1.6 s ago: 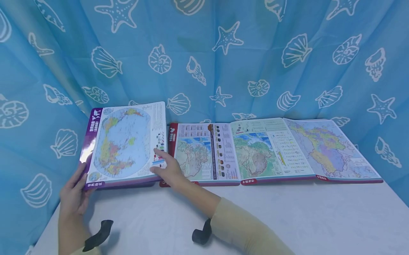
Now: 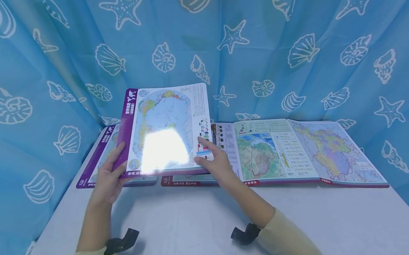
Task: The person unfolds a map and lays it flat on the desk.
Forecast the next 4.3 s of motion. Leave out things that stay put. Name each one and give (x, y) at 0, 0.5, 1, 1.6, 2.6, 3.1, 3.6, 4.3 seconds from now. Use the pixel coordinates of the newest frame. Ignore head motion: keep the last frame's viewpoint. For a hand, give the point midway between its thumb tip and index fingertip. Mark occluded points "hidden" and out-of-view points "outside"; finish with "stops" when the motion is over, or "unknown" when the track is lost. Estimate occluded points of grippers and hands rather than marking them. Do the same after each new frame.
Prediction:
purple-edged folding world map: (166, 130) (183, 132) (196, 135) (205, 134) (224, 133) (235, 135) (242, 135) (251, 134)
left hand: (131, 150) (149, 151) (164, 155) (171, 159) (175, 160) stops
right hand: (199, 147) (217, 147) (229, 148) (241, 143) (267, 132) (286, 129) (309, 123) (334, 122)

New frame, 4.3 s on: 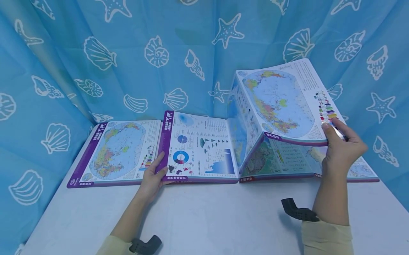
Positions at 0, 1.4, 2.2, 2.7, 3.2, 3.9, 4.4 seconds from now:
purple-edged folding world map: (246, 131) (261, 131) (266, 138) (266, 143) (266, 146) stops
right hand: (329, 119) (362, 128) (370, 140) (368, 151) (362, 156) (362, 161) (362, 161)

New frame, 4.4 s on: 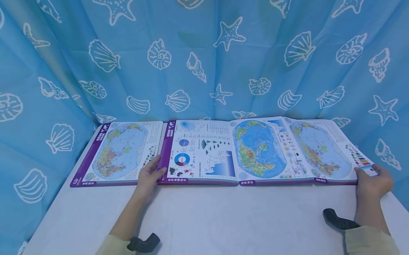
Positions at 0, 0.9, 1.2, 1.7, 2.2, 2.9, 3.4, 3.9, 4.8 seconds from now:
left hand: (167, 159) (160, 153) (148, 148) (117, 146) (96, 156) (98, 171) stops

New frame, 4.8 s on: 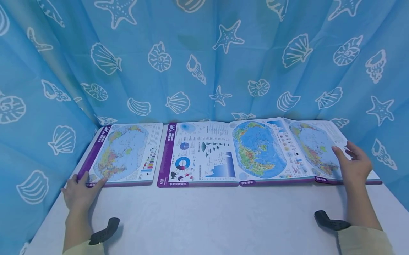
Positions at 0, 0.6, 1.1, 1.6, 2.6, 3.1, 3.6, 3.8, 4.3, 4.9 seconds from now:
right hand: (340, 143) (324, 137) (304, 131) (285, 126) (244, 123) (223, 125) (207, 127) (202, 128) (189, 132) (169, 140)

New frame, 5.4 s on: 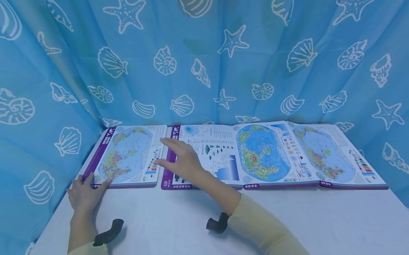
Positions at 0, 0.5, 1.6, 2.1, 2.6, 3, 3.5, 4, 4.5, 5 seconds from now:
right hand: (163, 149) (159, 153) (160, 164) (156, 164) (154, 169) stops

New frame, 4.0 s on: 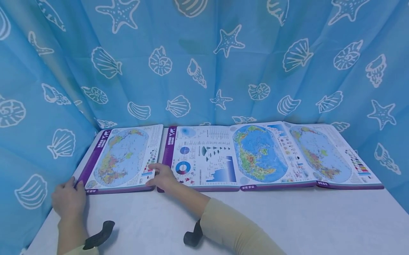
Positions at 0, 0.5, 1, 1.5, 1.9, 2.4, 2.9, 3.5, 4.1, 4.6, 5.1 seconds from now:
purple-edged folding world map: (121, 157) (122, 157) (121, 157) (118, 161) (119, 159) (121, 155) (131, 146) (148, 139) (170, 136) (187, 137) (200, 144)
left hand: (82, 177) (84, 177) (87, 173) (96, 174) (90, 173) (92, 170) (98, 164) (115, 156) (138, 151) (153, 153) (169, 158)
right hand: (153, 173) (153, 173) (152, 173) (156, 170) (153, 167) (153, 163) (162, 158) (179, 152) (202, 151) (217, 152) (231, 157)

